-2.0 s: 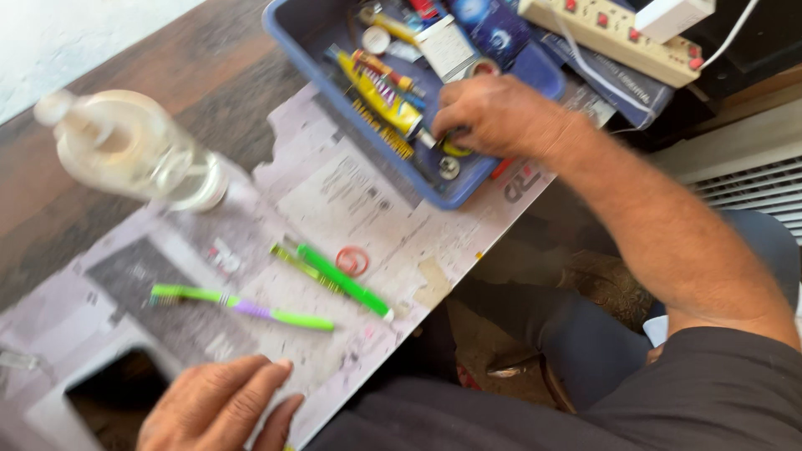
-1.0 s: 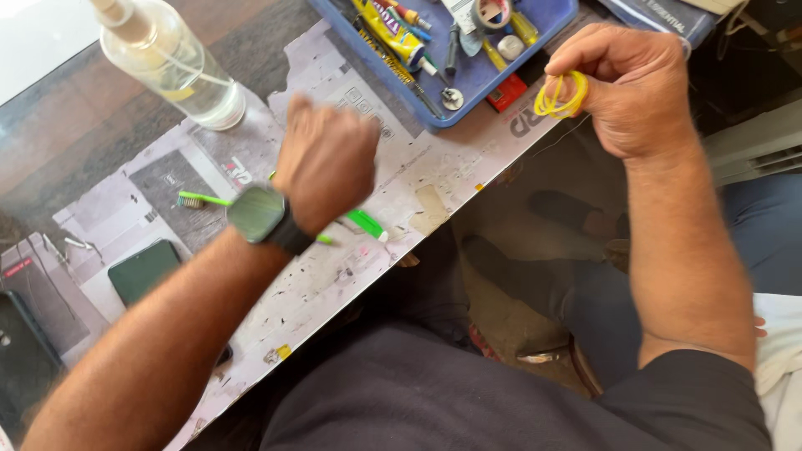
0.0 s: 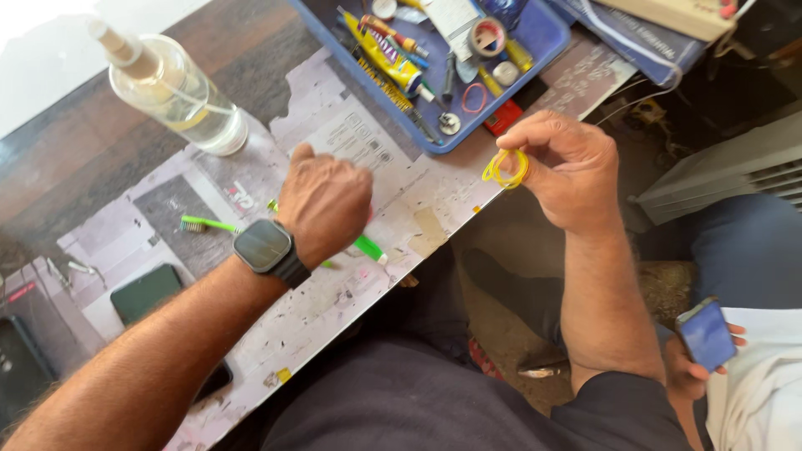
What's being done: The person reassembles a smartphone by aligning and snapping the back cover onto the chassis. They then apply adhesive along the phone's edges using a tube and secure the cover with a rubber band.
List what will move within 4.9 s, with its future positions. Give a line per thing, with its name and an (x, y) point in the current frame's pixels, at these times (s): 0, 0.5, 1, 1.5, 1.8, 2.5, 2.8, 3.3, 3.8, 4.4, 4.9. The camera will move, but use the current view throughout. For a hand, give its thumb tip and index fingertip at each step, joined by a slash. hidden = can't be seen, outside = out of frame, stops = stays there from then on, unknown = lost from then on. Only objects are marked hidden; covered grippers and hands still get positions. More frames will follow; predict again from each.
single yellow rubber band: (504, 168) (416, 191) (364, 183) (391, 172) (391, 172) (391, 172) (391, 172) (391, 172) (394, 170) (251, 412) (214, 426)
bunch of yellow rubber bands: (508, 169) (412, 197) (375, 229) stops
left hand: (362, 197)/(350, 203) (370, 148)/(367, 145) (92, 402)/(69, 387) outside/(23, 448) outside/(127, 434) (212, 425)/(186, 437) (202, 421)/(179, 432) (208, 424)/(183, 434) (206, 422)/(182, 427) (208, 441)/outside (209, 425)/(207, 433)
right hand: (501, 159)/(508, 143) (413, 187)/(410, 178) (352, 199)/(346, 195) (194, 380)/(173, 306) (188, 366)/(166, 319) (157, 335)/(126, 293) (183, 252)/(177, 245) (372, 199)/(375, 189) (373, 175)/(374, 165) (237, 406)/(223, 380) (249, 411)/(245, 413)

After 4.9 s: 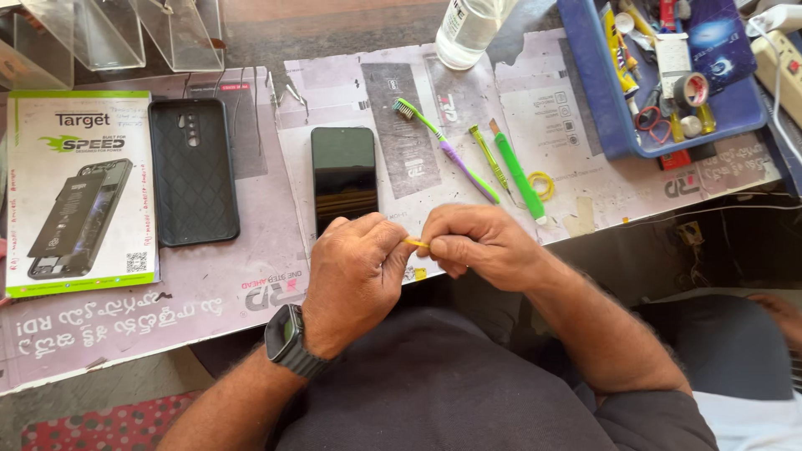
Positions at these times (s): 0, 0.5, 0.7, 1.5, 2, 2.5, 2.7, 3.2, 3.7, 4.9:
black smartphone: (346, 190) (346, 190) (346, 190) (346, 190) (372, 195) (379, 221) (374, 215) (363, 239) (363, 240) (373, 225)
single yellow rubber band: (417, 243) (513, 115) stops
left hand: (411, 240)/(403, 246) (360, 267)/(336, 218) (354, 274)/(336, 223) (360, 264)/(306, 212) (367, 241)/(363, 221) (369, 259)/(365, 231) (364, 246)/(356, 217) (363, 245)/(357, 221) (358, 237)/(353, 213) (380, 221)/(373, 202)
right hand: (437, 250)/(427, 251) (512, 109)/(517, 103) (500, 118)/(513, 101) (390, 264)/(405, 195) (389, 234)/(378, 234) (393, 262)/(362, 256) (389, 256)/(375, 247) (376, 276)/(368, 254) (378, 275)/(370, 252) (527, 106)/(530, 93)

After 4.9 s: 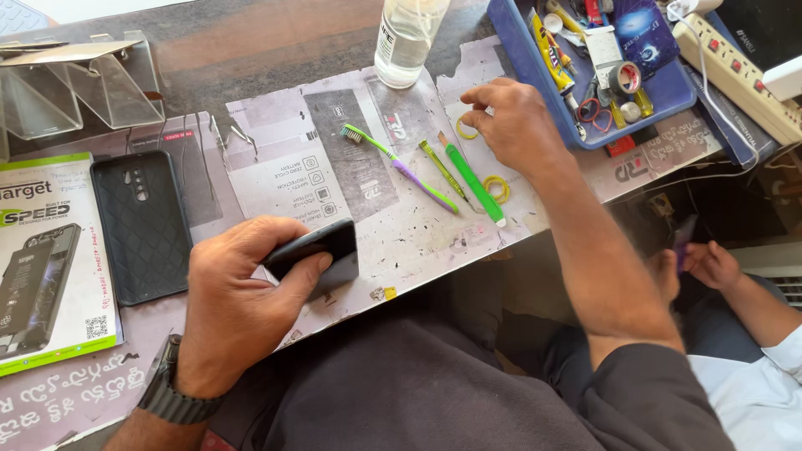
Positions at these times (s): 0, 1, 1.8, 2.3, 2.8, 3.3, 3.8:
black smartphone: (318, 259) (295, 247) (305, 247) (308, 251) (306, 260) (311, 259) (322, 245)
single yellow rubber band: (467, 128) (324, 232) (308, 229) (339, 259) (390, 195) (346, 206) (355, 190)
left hand: (320, 257)/(309, 240) (287, 222)/(271, 217) (295, 223)/(289, 210) (307, 240)/(306, 228) (308, 247)/(267, 198) (313, 250)/(232, 161) (333, 258)/(320, 227)
right hand: (468, 115)/(469, 102) (337, 220)/(357, 198) (328, 217)/(328, 198) (339, 249)/(335, 258) (385, 226)/(370, 186) (339, 234)/(338, 186) (341, 223)/(351, 159)

